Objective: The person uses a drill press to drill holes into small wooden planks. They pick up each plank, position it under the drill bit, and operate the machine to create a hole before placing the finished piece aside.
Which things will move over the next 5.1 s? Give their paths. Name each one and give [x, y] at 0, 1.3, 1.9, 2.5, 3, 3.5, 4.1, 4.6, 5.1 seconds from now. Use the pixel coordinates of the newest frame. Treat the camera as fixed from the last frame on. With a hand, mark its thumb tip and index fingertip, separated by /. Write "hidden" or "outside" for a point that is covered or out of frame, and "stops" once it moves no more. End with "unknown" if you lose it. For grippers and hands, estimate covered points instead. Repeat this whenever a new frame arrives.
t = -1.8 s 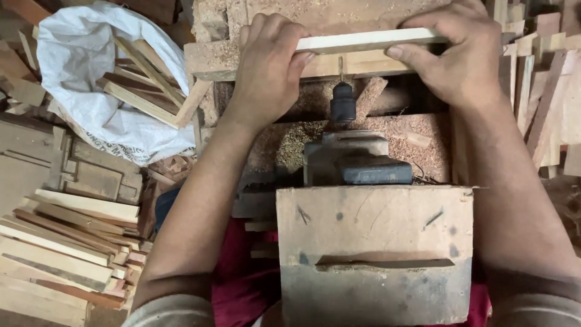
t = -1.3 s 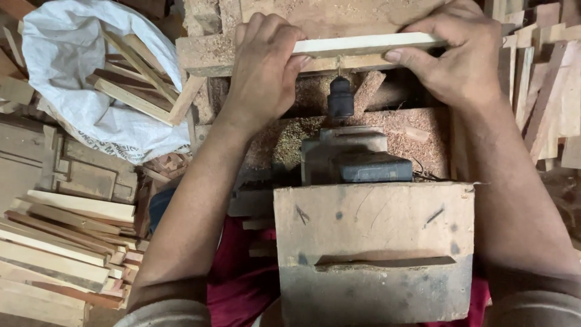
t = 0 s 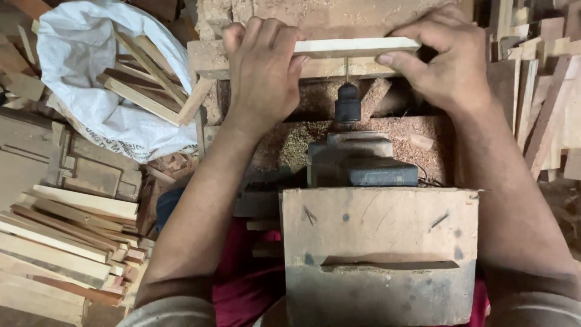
pale white wooden plank: [330, 46] [310, 57] [291, 52] [289, 69] [228, 2] [122, 95] [144, 86] stops
pinkish wooden plank: [550, 111] [550, 111] [550, 111] [550, 111] [550, 111] [550, 111] [550, 111] [550, 111] outside
left hand: [302, 59]/[296, 48] [314, 63]/[311, 52] [321, 60]/[316, 45] [316, 69]/[315, 61] [201, 45]/[195, 40] [139, 97]/[146, 106] [153, 56]/[156, 43] [290, 47]/[290, 33] [285, 41]/[288, 31]
right hand: [377, 56]/[390, 40] [365, 65]/[372, 48] [362, 59]/[367, 40] [362, 74]/[368, 54] [358, 51]/[357, 33] [344, 62]/[349, 40] [376, 50]/[378, 40] outside outside

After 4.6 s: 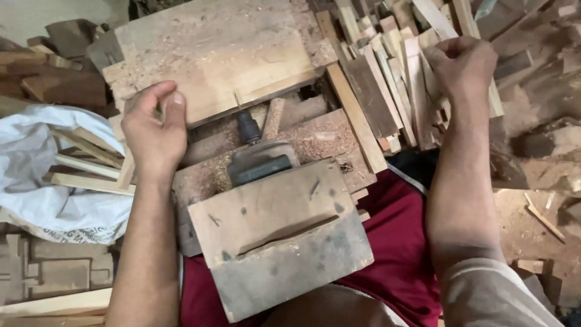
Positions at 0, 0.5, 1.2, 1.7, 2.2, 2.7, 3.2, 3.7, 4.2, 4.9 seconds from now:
pinkish wooden plank: [417, 91] [445, 53] [272, 36] [253, 52] [263, 55] [273, 54] [267, 55] outside [266, 67] [264, 74]
left hand: [175, 96]/[173, 86] [170, 93]/[170, 85] [200, 95]/[196, 81] [181, 90]/[165, 67] [190, 94]/[189, 91] [192, 90]/[186, 81] [186, 90]/[180, 84] [170, 85]/[155, 65] [205, 92]/[201, 82] [213, 98]/[208, 86]
right hand: [423, 49]/[430, 52] [462, 33]/[458, 37] [289, 40]/[277, 11] [291, 46]/[294, 24] [284, 59]/[275, 21] [289, 65]/[278, 12] [288, 59]/[280, 17] [307, 10]/outside [268, 77]/[269, 48] [271, 77]/[276, 57]

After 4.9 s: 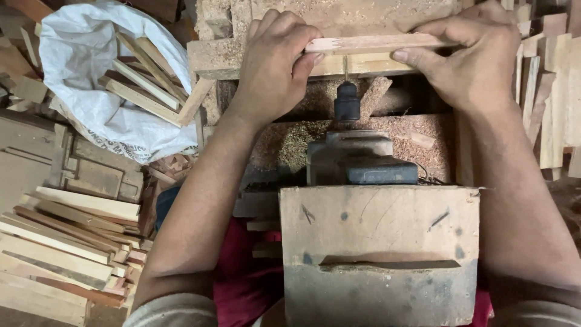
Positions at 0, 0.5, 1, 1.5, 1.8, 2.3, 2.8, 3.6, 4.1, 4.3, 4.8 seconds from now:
pinkish wooden plank: [386, 43] [384, 46] [386, 60] [374, 43] [374, 44] [363, 43] [357, 52] [348, 47] [324, 40] [323, 46] [319, 44]
left hand: [321, 55]/[322, 38] [323, 56]/[319, 43] [314, 67]/[320, 54] [299, 55]/[297, 42] [299, 57]/[299, 44] [314, 50]/[311, 39] [306, 58]/[308, 47] [320, 54]/[311, 41] [320, 51]/[314, 34] [317, 54]/[308, 42] [309, 57]/[305, 41]
right hand: [394, 50]/[415, 26] [394, 53]/[412, 40] [396, 66]/[414, 44] [400, 49]/[417, 33] [402, 51]/[420, 35] [387, 50]/[403, 33] [383, 55]/[398, 40] [377, 53]/[390, 38] [374, 46]/[385, 31] [372, 52]/[383, 37] [374, 50]/[385, 28]

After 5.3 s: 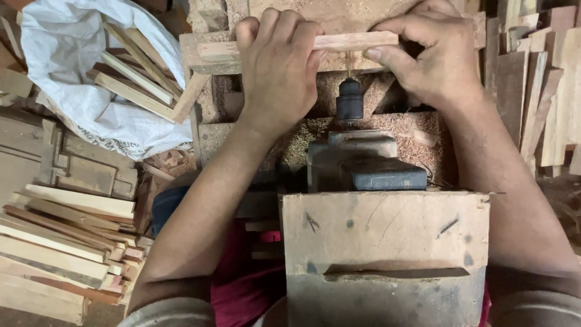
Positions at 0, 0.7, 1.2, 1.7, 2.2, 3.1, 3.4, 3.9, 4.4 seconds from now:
pinkish wooden plank: [299, 44] [291, 51] [121, 81] [127, 81] [137, 78] stops
pale plank with dark brown edge: [572, 88] [572, 88] [572, 88] [572, 88] [572, 88] outside [455, 21] [403, 35] [402, 41]
left hand: [322, 53]/[317, 37] [321, 53]/[310, 39] [129, 90]/[120, 91] [147, 93]/[143, 104] [202, 39]/[205, 22] [300, 38]/[306, 28] [306, 38]/[299, 10] [324, 49]/[334, 32] [326, 54]/[335, 38]
right hand: [365, 48]/[374, 31] [367, 53]/[374, 28] [348, 59]/[355, 12] [329, 54]/[339, 16] [414, 62]/[421, 36] outside [463, 30]/[478, 12] [388, 48]/[408, 21] [387, 49]/[408, 35]

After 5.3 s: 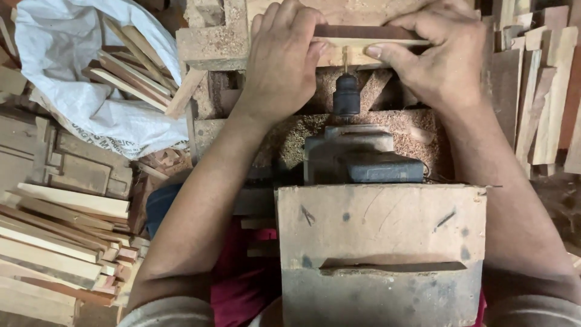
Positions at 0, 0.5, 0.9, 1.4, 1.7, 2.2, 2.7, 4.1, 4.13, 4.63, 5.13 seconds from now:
pale plank with dark brown edge: [363, 35] [362, 39] [361, 28] [360, 39] [348, 26] [340, 35] [319, 26] [297, 36] [297, 36] [298, 48] [138, 68]
left hand: [325, 43]/[321, 28] [319, 48]/[319, 34] [305, 41]/[297, 22] [298, 43]/[296, 32] [324, 35]/[313, 19] [315, 44]/[308, 30] [316, 38]/[315, 18] [318, 40]/[316, 27] [318, 41]/[316, 28] [310, 54]/[317, 39] [111, 70]/[98, 83]
right hand: [366, 44]/[386, 25] [364, 51]/[386, 30] [386, 40]/[404, 22] [386, 43]/[404, 25] [373, 37]/[390, 20] [366, 44]/[383, 28] [367, 37]/[375, 18] [358, 37]/[365, 30] [358, 37]/[365, 30] [359, 48]/[365, 35] [350, 43]/[350, 22]

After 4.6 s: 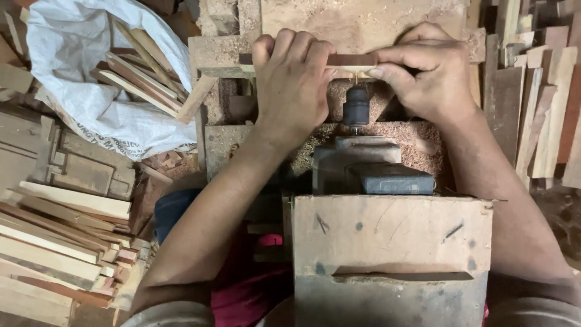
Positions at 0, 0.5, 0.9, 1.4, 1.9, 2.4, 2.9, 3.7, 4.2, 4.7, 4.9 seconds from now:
pale plank with dark brown edge: [309, 63] [150, 74] [145, 83] stops
yellowish wooden plank: [555, 114] [555, 114] [555, 114] [555, 114] [555, 114] outside [436, 49] [392, 37] [399, 48] [397, 54] [397, 55]
left hand: [322, 70]/[329, 57] [124, 77]/[110, 89] [139, 107]/[134, 105] [155, 55]/[155, 44] [320, 57]/[325, 50] [323, 57]/[327, 51] [324, 52]/[320, 29] [324, 47]/[326, 22] [340, 58]/[340, 40] [335, 63]/[340, 52] [332, 66]/[339, 53]
right hand: [369, 66]/[376, 55] [362, 62]/[362, 42] [360, 59]/[362, 36] [401, 62]/[403, 48] outside outside [445, 60]/[456, 43] [435, 44]/[460, 25] [401, 59]/[427, 38] [399, 64]/[423, 43] [399, 64]/[423, 45]

